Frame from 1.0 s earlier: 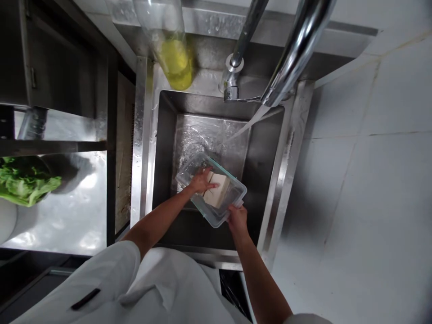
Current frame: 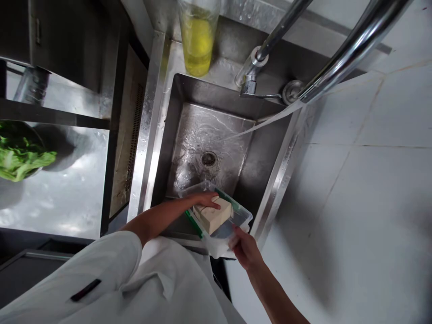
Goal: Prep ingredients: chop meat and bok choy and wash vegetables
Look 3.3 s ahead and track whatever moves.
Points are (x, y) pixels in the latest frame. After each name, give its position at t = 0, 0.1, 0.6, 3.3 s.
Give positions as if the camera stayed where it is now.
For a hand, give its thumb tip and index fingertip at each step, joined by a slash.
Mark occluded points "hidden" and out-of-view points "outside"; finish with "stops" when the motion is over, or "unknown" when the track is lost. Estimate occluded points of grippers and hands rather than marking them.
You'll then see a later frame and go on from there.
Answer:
clear plastic container of tofu: (216, 218) (215, 219) (215, 221) outside
left hand: (220, 210)/(218, 201) (219, 211)/(218, 203) (219, 211)/(217, 202) outside

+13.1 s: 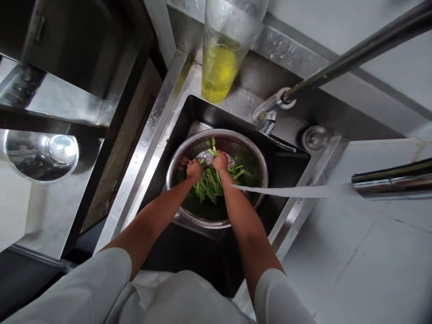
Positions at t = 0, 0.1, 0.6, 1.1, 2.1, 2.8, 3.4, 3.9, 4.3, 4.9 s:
bunch of leafy greens: (211, 181) (211, 179) (215, 179) (215, 177) (212, 174) (211, 178) (210, 180) (208, 182) (207, 186) (220, 187)
left hand: (200, 165)/(197, 163) (196, 163)/(194, 160) (202, 181)/(196, 181) (220, 175)/(215, 163) (210, 165)/(207, 156) (208, 167)/(205, 162) (210, 176)/(211, 158) (209, 176)/(214, 167) (209, 171)/(205, 163) (222, 186)/(222, 172)
right hand: (215, 157)/(215, 153) (219, 152)/(219, 149) (234, 171)/(236, 170) (220, 173)/(220, 170) (213, 173)/(226, 166) (222, 178)/(232, 170) (211, 177)/(222, 163) (213, 177)/(218, 166) (218, 178)/(224, 170) (228, 186)/(229, 180)

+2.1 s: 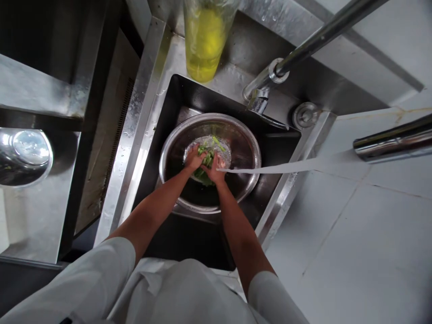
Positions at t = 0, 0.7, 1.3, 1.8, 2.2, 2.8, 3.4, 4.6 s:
bunch of leafy greens: (206, 163) (205, 166) (204, 169) (203, 171) (202, 175) (215, 174) (228, 178) (242, 182)
left hand: (203, 154)/(199, 145) (201, 157)/(197, 152) (204, 165)/(203, 147) (203, 165)/(207, 156) (202, 160)/(198, 153) (217, 173)/(215, 160) (230, 189)/(232, 150) (246, 169)/(257, 152)
right hand: (207, 161)/(219, 153) (216, 165)/(225, 157) (205, 166)/(215, 151) (207, 166)/(211, 154) (212, 167)/(217, 158) (223, 172)/(223, 167) (228, 189)/(240, 164) (262, 187)/(251, 176)

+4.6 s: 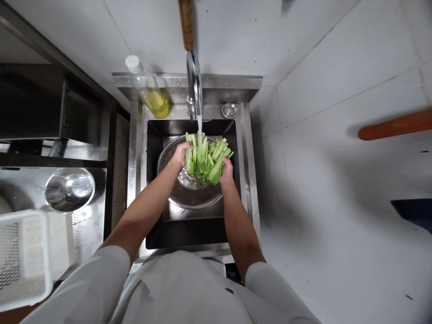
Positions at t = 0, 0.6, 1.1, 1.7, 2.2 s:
bunch of leafy greens: (206, 159) (209, 163) (211, 164) (221, 171) (210, 167)
left hand: (196, 147)/(206, 139) (205, 153)/(209, 144) (201, 151)/(210, 142) (201, 166)/(197, 140) (206, 166)/(202, 142)
right hand: (220, 158)/(215, 156) (220, 165)/(219, 159) (225, 163)/(220, 161) (235, 179)/(229, 173) (211, 171)/(211, 155)

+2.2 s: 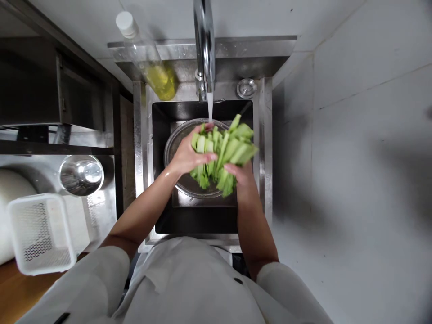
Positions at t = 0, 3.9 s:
bunch of leafy greens: (221, 157) (78, 178)
left hand: (216, 157)/(212, 127) (64, 175)/(61, 172)
right hand: (222, 163)/(222, 144) (78, 172)/(86, 164)

